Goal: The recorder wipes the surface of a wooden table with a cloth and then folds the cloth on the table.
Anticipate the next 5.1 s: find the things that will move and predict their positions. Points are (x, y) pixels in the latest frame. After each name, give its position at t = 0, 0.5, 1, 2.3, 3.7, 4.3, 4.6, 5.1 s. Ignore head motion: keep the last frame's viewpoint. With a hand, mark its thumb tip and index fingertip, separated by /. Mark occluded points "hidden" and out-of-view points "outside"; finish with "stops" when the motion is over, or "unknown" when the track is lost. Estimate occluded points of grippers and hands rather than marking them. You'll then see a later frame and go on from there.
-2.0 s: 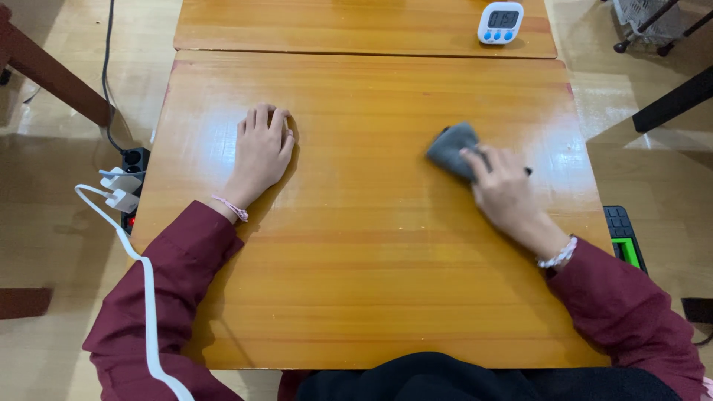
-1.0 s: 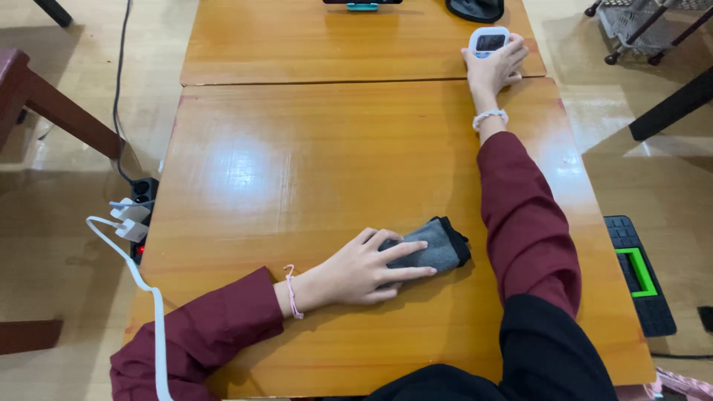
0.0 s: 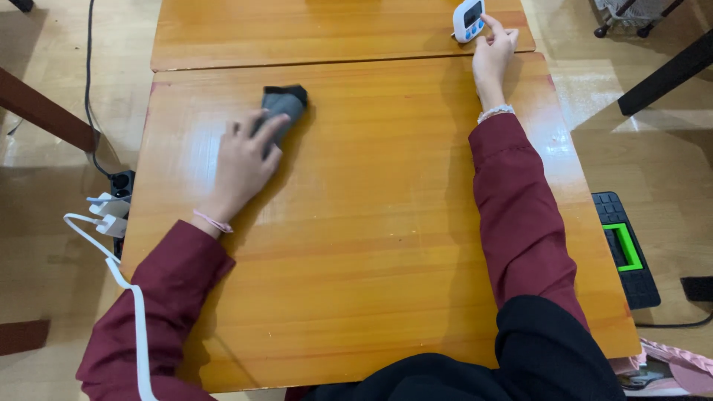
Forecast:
gray and yellow cloth with black trim: (276, 116) (400, 230) (392, 196) (474, 160) (525, 115) (376, 322) (403, 224) (508, 121)
left hand: (278, 152)/(290, 123) (367, 263)/(402, 242) (303, 163)/(307, 152) (316, 174)/(313, 152) stops
right hand: (482, 40)/(483, 13) (409, 170)/(405, 151) (416, 200)/(388, 186) (447, 213)/(447, 188) (508, 136)/(507, 110) (401, 348)/(366, 344) (421, 237)/(386, 232) (507, 153)/(492, 116)

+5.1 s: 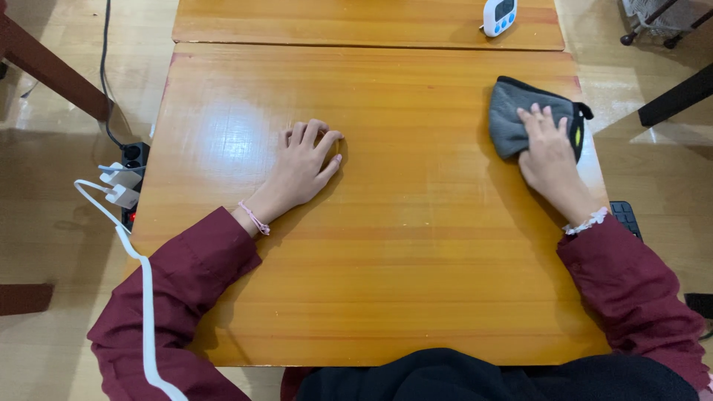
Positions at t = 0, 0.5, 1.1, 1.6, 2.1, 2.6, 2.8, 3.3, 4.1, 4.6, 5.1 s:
gray and yellow cloth with black trim: (535, 119) (399, 260) (442, 178) (494, 141) (398, 267) (496, 131) (538, 113) (386, 297) (480, 153) (407, 244) (492, 140)
right hand: (530, 151)/(519, 112) (417, 281)/(389, 266) (461, 197)/(430, 186) (504, 174)/(482, 137) (417, 289)/(392, 277) (505, 151)/(486, 139) (542, 147)/(525, 113) (410, 311)/(384, 303) (491, 189)/(469, 151) (429, 258)/(405, 254) (505, 171)/(481, 138)

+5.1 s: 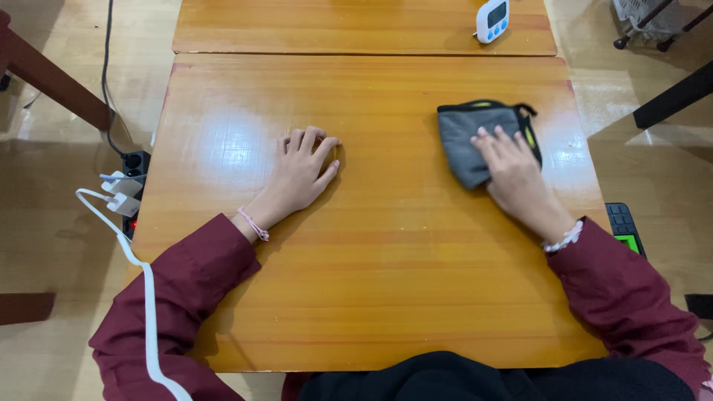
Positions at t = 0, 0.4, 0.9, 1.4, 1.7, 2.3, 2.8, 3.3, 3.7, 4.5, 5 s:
gray and yellow cloth with black trim: (487, 141) (398, 261) (474, 146) (433, 195) (377, 276) (405, 104) (349, 174) (351, 173) (321, 142) (353, 176) (392, 223)
left hand: (335, 164)/(334, 143) (335, 163)/(333, 142) (335, 165)/(334, 144) (335, 164)/(334, 143) (336, 166)/(334, 144) (332, 160)/(325, 131) (350, 216)/(364, 169) (353, 216)/(365, 171) (312, 173)/(324, 141) (360, 230)/(367, 177) (387, 274)/(409, 242)
right hand: (500, 172)/(475, 140) (416, 272)/(390, 254) (484, 170)/(463, 158) (446, 220)/(422, 198) (397, 299)/(375, 292) (413, 138)/(388, 112) (388, 233)/(364, 196) (478, 173)/(496, 197) (467, 180)/(487, 202) (462, 180)/(483, 200) (461, 184)/(481, 204)

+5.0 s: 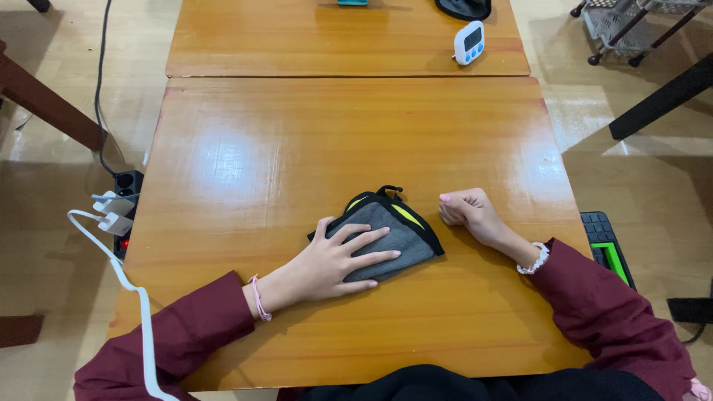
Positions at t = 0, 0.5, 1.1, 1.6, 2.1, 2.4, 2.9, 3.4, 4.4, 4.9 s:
gray and yellow cloth with black trim: (379, 236) (370, 224) (218, 172) (341, 250) (203, 150) (308, 204) (383, 298) (244, 136) (403, 260) (255, 114)
left hand: (375, 287)/(396, 254) (343, 260)/(371, 225) (241, 204)/(220, 178) (338, 287)/(339, 259) (231, 170)/(208, 157) (322, 241)/(309, 217) (354, 332)/(374, 302) (248, 162)/(239, 139) (377, 291)/(398, 260) (266, 139)/(254, 122)

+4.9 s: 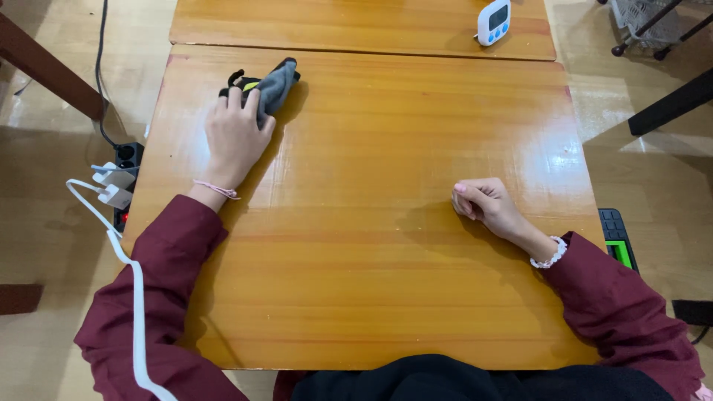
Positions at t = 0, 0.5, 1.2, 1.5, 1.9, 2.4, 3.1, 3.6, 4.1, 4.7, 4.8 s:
gray and yellow cloth with black trim: (263, 91) (409, 248) (402, 219) (401, 220) (401, 222) (403, 219) (321, 118) (419, 254) (241, 77) (373, 172) (407, 229)
left hand: (274, 119)/(262, 100) (387, 286)/(394, 263) (377, 236)/(393, 211) (377, 237)/(393, 212) (376, 240)/(392, 214) (377, 235)/(393, 210) (312, 143)/(314, 120) (386, 286)/(407, 260) (251, 106)/(241, 86) (361, 210)/(365, 188) (382, 265)/(394, 242)
right hand: (461, 185)/(475, 210) (457, 188)/(469, 214) (434, 213)/(447, 217) (429, 217)/(441, 218) (429, 219)/(442, 219) (428, 216)/(438, 216) (429, 217)/(441, 216) (451, 192)/(457, 203) (449, 190)/(455, 203) (451, 188)/(459, 198) (458, 179)/(463, 195)

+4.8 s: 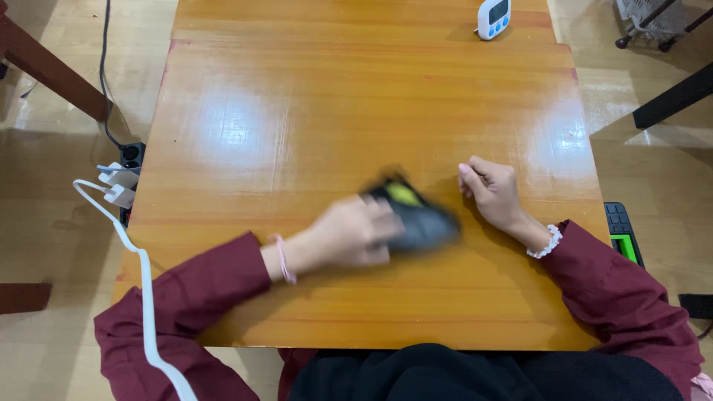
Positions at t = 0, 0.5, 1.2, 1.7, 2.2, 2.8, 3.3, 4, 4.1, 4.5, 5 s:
gray and yellow cloth with black trim: (408, 218) (349, 136) (369, 157) (407, 228) (270, 87) (424, 274) (297, 99) (282, 97) (289, 103) (424, 293) (367, 168)
left hand: (383, 255)/(395, 232) (329, 164)/(342, 144) (359, 191)/(359, 170) (372, 251)/(393, 227) (279, 117)/(267, 97) (385, 305)/(409, 278) (298, 135)/(295, 112) (290, 128)/(282, 112) (304, 142)/(293, 125) (387, 326)/(403, 298) (346, 181)/(344, 175)

